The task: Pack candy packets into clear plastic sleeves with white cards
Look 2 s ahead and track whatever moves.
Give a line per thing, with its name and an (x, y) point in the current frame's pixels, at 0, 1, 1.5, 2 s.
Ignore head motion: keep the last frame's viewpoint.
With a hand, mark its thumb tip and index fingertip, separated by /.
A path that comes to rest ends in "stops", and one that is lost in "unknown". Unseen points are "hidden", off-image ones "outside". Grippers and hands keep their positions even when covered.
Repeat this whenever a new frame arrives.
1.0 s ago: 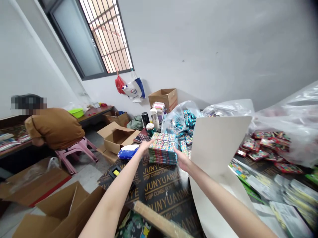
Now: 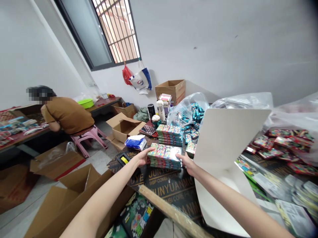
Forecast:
stack of sleeved candy packs: (165, 157) (160, 164) (164, 161) (214, 173)
left hand: (155, 148)/(156, 153) (158, 182)/(152, 154) unknown
right hand: (176, 155)/(180, 151) (174, 183)/(164, 154) (167, 179)/(161, 153) (224, 197)/(223, 156)

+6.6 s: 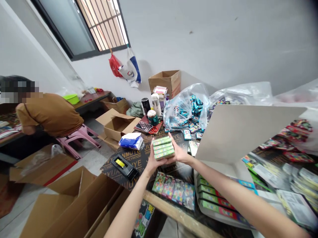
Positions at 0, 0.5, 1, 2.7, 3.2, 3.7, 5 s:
stack of sleeved candy packs: (163, 147) (179, 151) (168, 180) (239, 172) (234, 174) (241, 175) (245, 169)
left hand: (165, 158)/(155, 139) (167, 187)/(166, 164) unknown
right hand: (168, 163)/(166, 137) (179, 152)/(175, 139) (169, 188)/(163, 153) (243, 186)/(233, 153) (234, 190)/(216, 155) (236, 189)/(223, 157) (278, 183)/(268, 167)

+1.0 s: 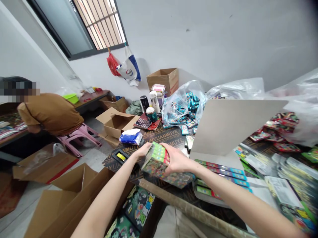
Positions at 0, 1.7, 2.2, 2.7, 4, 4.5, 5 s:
green printed display box with white interior: (221, 155) (221, 155) (221, 155) (221, 155) (221, 155) (221, 155) (237, 175)
stack of sleeved candy packs: (164, 164) (225, 156) (221, 158) (227, 158) (231, 154) (231, 154) hidden
right hand: (165, 174)/(160, 144) (231, 171)/(222, 142) (223, 175)/(209, 145) (224, 174)/(215, 147) (261, 167)/(254, 155) (223, 167)/(226, 151) (300, 199)/(249, 188)

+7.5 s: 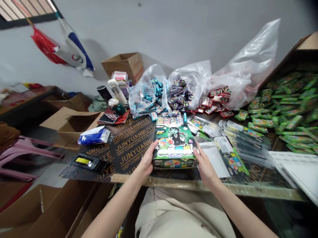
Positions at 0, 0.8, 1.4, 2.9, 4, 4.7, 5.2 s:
green printed display box with white interior: (174, 144) (163, 157) (163, 157) (166, 158) (161, 163) (162, 163) (164, 162)
left hand: (159, 143)/(163, 141) (95, 170)/(88, 171) (94, 172)/(90, 172) (165, 185)/(171, 169) (162, 196)/(163, 180) (169, 198)/(164, 177) (123, 173)/(127, 164)
right hand: (195, 149)/(196, 141) (87, 166)/(89, 164) (85, 172)/(86, 175) (172, 185)/(173, 194) (166, 192)/(167, 201) (180, 203)/(190, 215) (180, 161)/(177, 154)

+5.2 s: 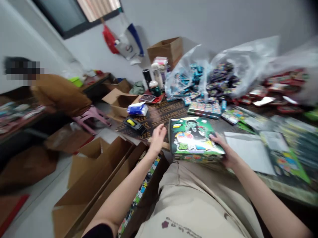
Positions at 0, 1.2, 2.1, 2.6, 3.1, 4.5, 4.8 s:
green printed display box with white interior: (194, 139) hidden hidden (107, 215) hidden hidden hidden
small stack of sleeved candy packs: (204, 109) (204, 109) (204, 109) (204, 109) (204, 109) (187, 110) (173, 103)

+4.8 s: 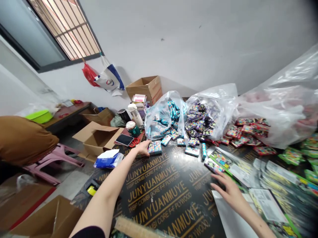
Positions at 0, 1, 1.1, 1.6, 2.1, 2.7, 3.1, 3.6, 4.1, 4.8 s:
clear plastic sleeve with printed card: (221, 161) (227, 161) (229, 160) (232, 153) (194, 211) (199, 223) (200, 212) (200, 197) (220, 208) (219, 223)
left hand: (149, 156)/(152, 142) (148, 153)/(155, 140) (149, 153)/(155, 140) (159, 155)/(159, 136) (189, 185)/(200, 187) (207, 206)/(212, 199) (202, 189)/(205, 188) (196, 178)/(194, 185) (217, 201)/(213, 187) (212, 191)/(213, 188)
right hand: (214, 183)/(212, 176) (232, 172)/(230, 160) (230, 170)/(228, 161) (235, 160)/(235, 152) (204, 186)/(202, 175) (211, 206)/(206, 194) (210, 187)/(207, 171) (205, 200)/(200, 189) (230, 175)/(218, 176) (223, 189)/(216, 185)

